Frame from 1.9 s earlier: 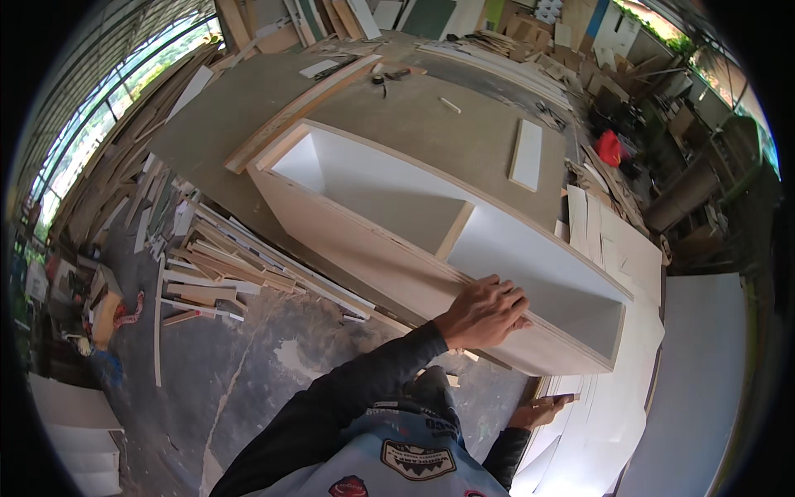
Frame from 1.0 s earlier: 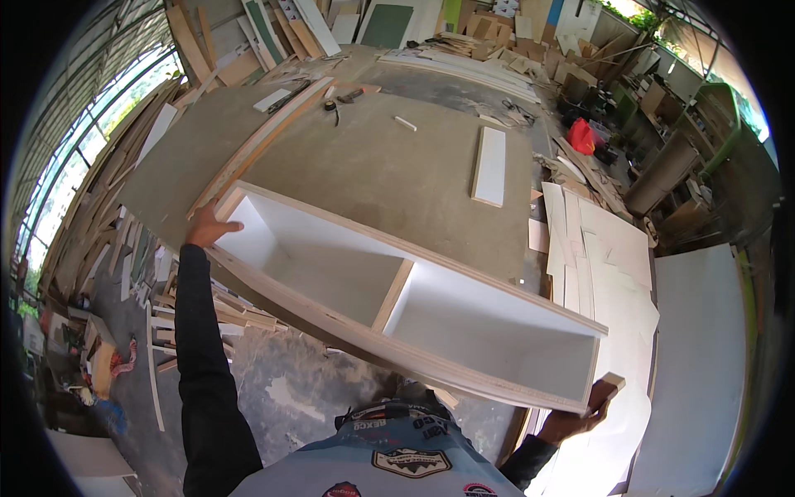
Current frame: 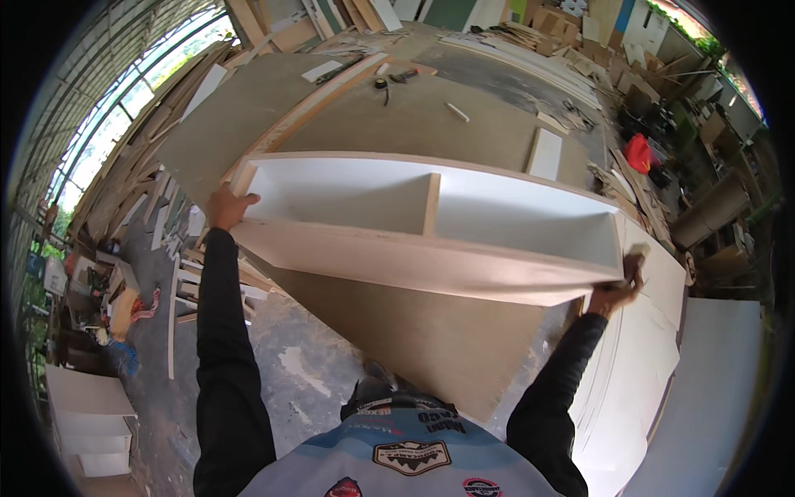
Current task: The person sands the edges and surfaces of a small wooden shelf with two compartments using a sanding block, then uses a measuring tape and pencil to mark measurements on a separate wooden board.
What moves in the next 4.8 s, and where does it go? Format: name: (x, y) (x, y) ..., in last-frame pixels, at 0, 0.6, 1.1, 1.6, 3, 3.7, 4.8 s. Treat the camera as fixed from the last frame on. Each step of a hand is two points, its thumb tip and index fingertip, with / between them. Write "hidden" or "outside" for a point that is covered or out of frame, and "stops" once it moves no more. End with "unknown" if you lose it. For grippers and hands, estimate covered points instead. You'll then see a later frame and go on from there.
wooden shelf with two compartments: (429, 232) (403, 302) (395, 334) (417, 287) (433, 277) stops
sanding block: (635, 261) (610, 402) (546, 435) (562, 403) (220, 260) (266, 204) (259, 205)
left hand: (255, 199)/(234, 189) (237, 288)/(209, 279) (269, 350)/(258, 341) (296, 299)/(279, 285) (230, 269)/(236, 263) (269, 217)/(266, 197) (260, 228)/(258, 206)
right hand: (640, 276)/(638, 258) (617, 413)/(620, 393) (565, 440)/(559, 422) (569, 402)/(571, 384) (225, 287)/(232, 269) (356, 153)/(363, 153) (361, 143)/(367, 147)

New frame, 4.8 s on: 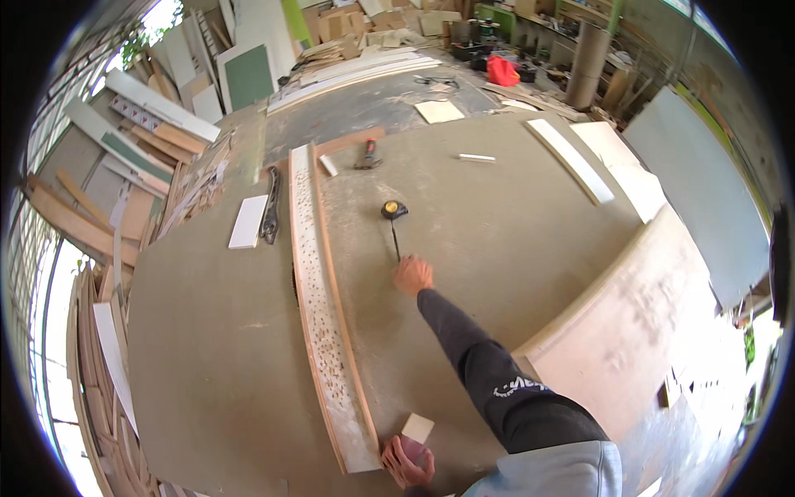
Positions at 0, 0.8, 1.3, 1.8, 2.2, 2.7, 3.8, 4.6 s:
black tape measure with yellow blade: (394, 210) outside (578, 495) (652, 415) (698, 363) (729, 308) (689, 214) (633, 193)
left hand: (430, 449)/(398, 436) outside/(479, 493) (563, 489)/(560, 475) (658, 409)/(654, 399) (694, 363)/(689, 353) (720, 314)/(717, 309) (678, 212)/(677, 216) (603, 223)/(600, 236)
right hand: (401, 266)/(407, 265) outside (608, 465)/(602, 464) (631, 475)/(622, 471) (652, 445)/(645, 444) (680, 403)/(674, 404) (693, 267)/(692, 271) (560, 138)/(555, 138)

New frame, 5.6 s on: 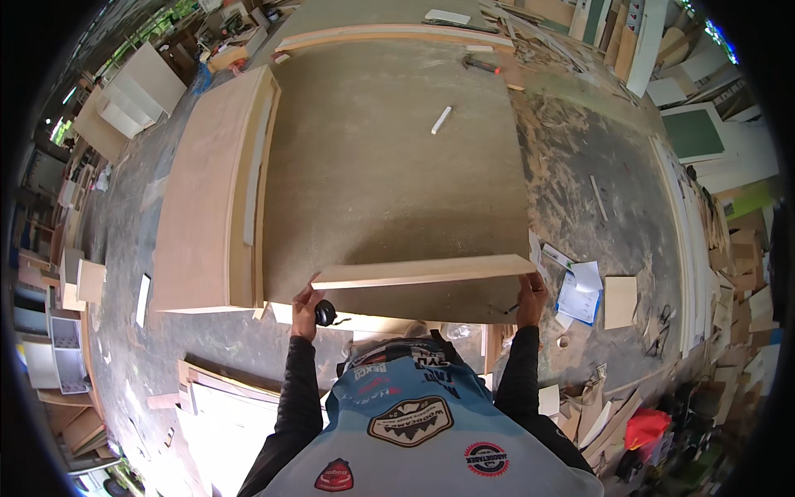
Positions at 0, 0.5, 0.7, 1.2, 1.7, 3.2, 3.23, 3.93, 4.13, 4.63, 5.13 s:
black tape measure with yellow blade: (324, 313) (324, 297) (341, 301) hidden hidden (161, 314) (165, 313) (151, 223) (160, 220) (182, 208) (193, 195)
narrow white wooden board: (422, 270) (405, 267) (407, 274) (396, 268) (395, 265) (184, 229) (186, 230) (185, 216) stops
blue and black pencil: (511, 309) (472, 280) (455, 267) (412, 236) (385, 235) (194, 244) (195, 247) (194, 220) (204, 195) (244, 174) (237, 174)
left hand: (321, 293)/(322, 278) (322, 278)/(308, 265) (336, 283)/(320, 265) (262, 496)/(250, 494) outside (157, 303)/(163, 301) (160, 302)/(166, 300) (150, 211)/(156, 213) (159, 209)/(164, 211) (184, 194)/(190, 199) (198, 182)/(201, 188)
right hand: (520, 274)/(523, 263) (494, 287)/(500, 292) (507, 298)/(511, 296) (407, 261)/(412, 227) (381, 272)/(379, 228) (190, 272)/(180, 265) (192, 275)/(180, 267) (193, 211)/(202, 198) (201, 191)/(212, 184) (240, 169)/(242, 170) (231, 168)/(235, 168)

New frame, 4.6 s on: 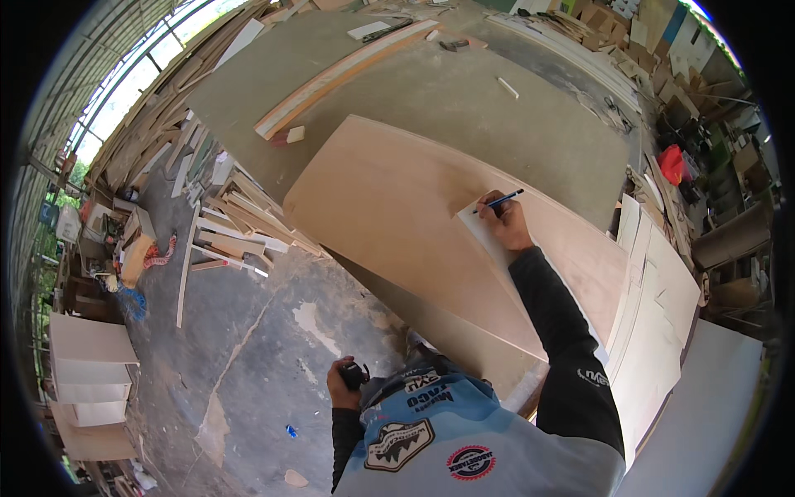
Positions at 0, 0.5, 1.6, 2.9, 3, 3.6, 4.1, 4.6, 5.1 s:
black tape measure with yellow blade: (353, 374) (348, 348) (344, 348) (346, 350) (347, 350) (348, 351) (348, 339) (372, 321) (372, 351)
blue and black pencil: (499, 201) (490, 209) (493, 207) (496, 217) (497, 218) (501, 217) (541, 213) (410, 319) (406, 355)
left hand: (336, 360)/(348, 357) (336, 331)/(350, 331) (334, 331)/(345, 332) (335, 335)/(348, 336) (335, 334)/(348, 335) (339, 337)/(349, 338) (337, 325)/(345, 326) (375, 324)/(377, 313) (386, 338)/(385, 338)
right hand: (479, 207)/(480, 207) (470, 214)/(471, 212) (474, 213)/(473, 211) (478, 228)/(476, 227) (479, 225)/(478, 225) (482, 225)/(480, 224) (525, 204)/(515, 203) (396, 320)/(395, 311) (388, 352)/(387, 342)

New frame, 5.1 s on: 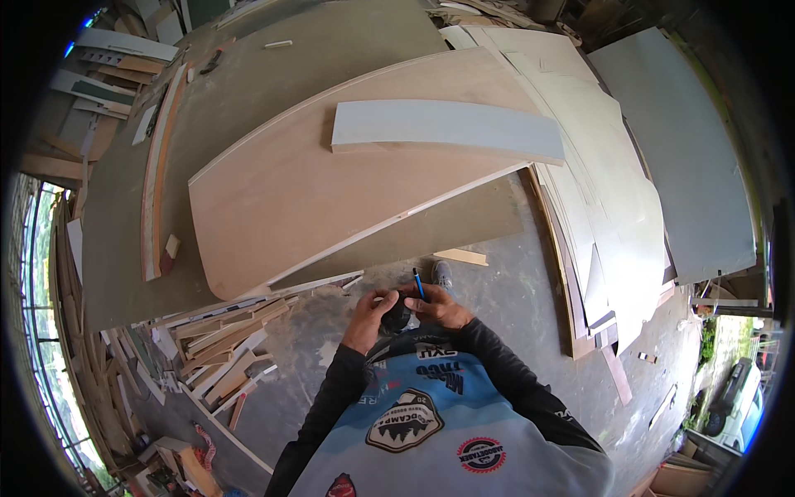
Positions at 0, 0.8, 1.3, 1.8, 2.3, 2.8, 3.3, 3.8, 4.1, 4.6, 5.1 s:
black tape measure with yellow blade: (395, 314) (362, 252) (339, 249) (339, 251) (344, 251) (344, 251) (343, 250) (351, 261) (410, 286) (432, 274) (459, 230)
blue and black pencil: (420, 287) (526, 189) (534, 176) (530, 174) (532, 173) (533, 172) (532, 171) (540, 177) (546, 211) (415, 262) (451, 237)
left hand: (392, 293)/(392, 296) (373, 250)/(364, 246) (350, 243)/(345, 238) (352, 238)/(345, 238) (355, 238)/(348, 237) (357, 239)/(353, 239) (356, 240)/(353, 240) (366, 253)/(362, 251) (411, 281)/(410, 276) (412, 270)/(409, 258) (385, 250)/(390, 248)
right hand: (406, 300)/(397, 296) (506, 191)/(505, 194) (518, 164)/(521, 165) (521, 163)/(521, 168) (523, 163)/(520, 165) (522, 162)/(520, 166) (520, 163)/(521, 162) (526, 169)/(523, 172) (526, 210)/(525, 212) (429, 293)/(412, 251) (461, 242)/(440, 220)

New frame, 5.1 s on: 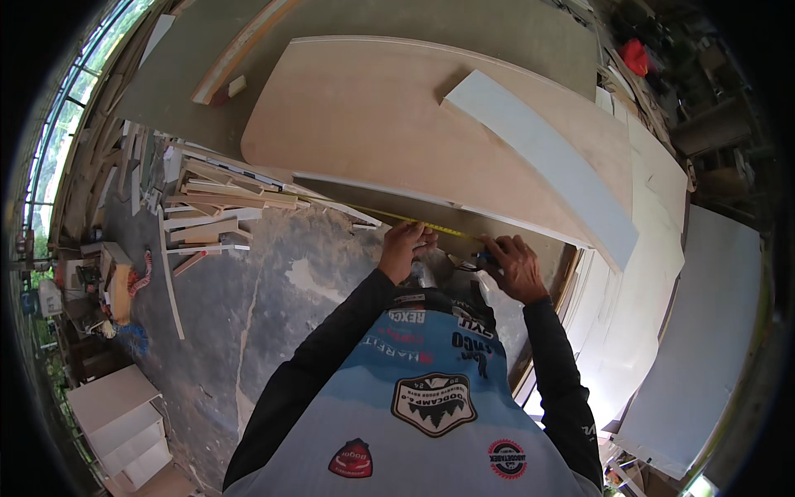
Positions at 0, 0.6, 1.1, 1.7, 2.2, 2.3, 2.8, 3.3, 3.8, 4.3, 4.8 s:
black tape measure with yellow blade: (493, 256) (528, 236) (517, 231) (514, 226) (513, 227) (513, 227) (511, 226) (513, 266) (539, 199) (516, 172) (504, 173)
blue and black pencil: (482, 256) (511, 238) (501, 237) (497, 237) (495, 237) (495, 238) (493, 237) (498, 276) (525, 196) (500, 165) (491, 165)
left hand: (419, 222)/(424, 223) (428, 200)/(433, 200) (421, 199)/(427, 200) (422, 197)/(428, 198) (423, 197)/(428, 197) (423, 197)/(428, 197) (422, 197)/(428, 198) (414, 233)/(421, 234) (423, 166)/(441, 156) (445, 149)/(465, 147) (435, 154)/(456, 147)
right hand: (486, 267)/(485, 235) (511, 246)/(512, 223) (502, 243)/(504, 217) (501, 243)/(503, 212) (499, 244)/(501, 214) (498, 244)/(501, 214) (498, 244)/(501, 215) (505, 277)/(506, 256) (522, 202)/(525, 186) (497, 173)/(497, 161) (491, 175)/(488, 160)

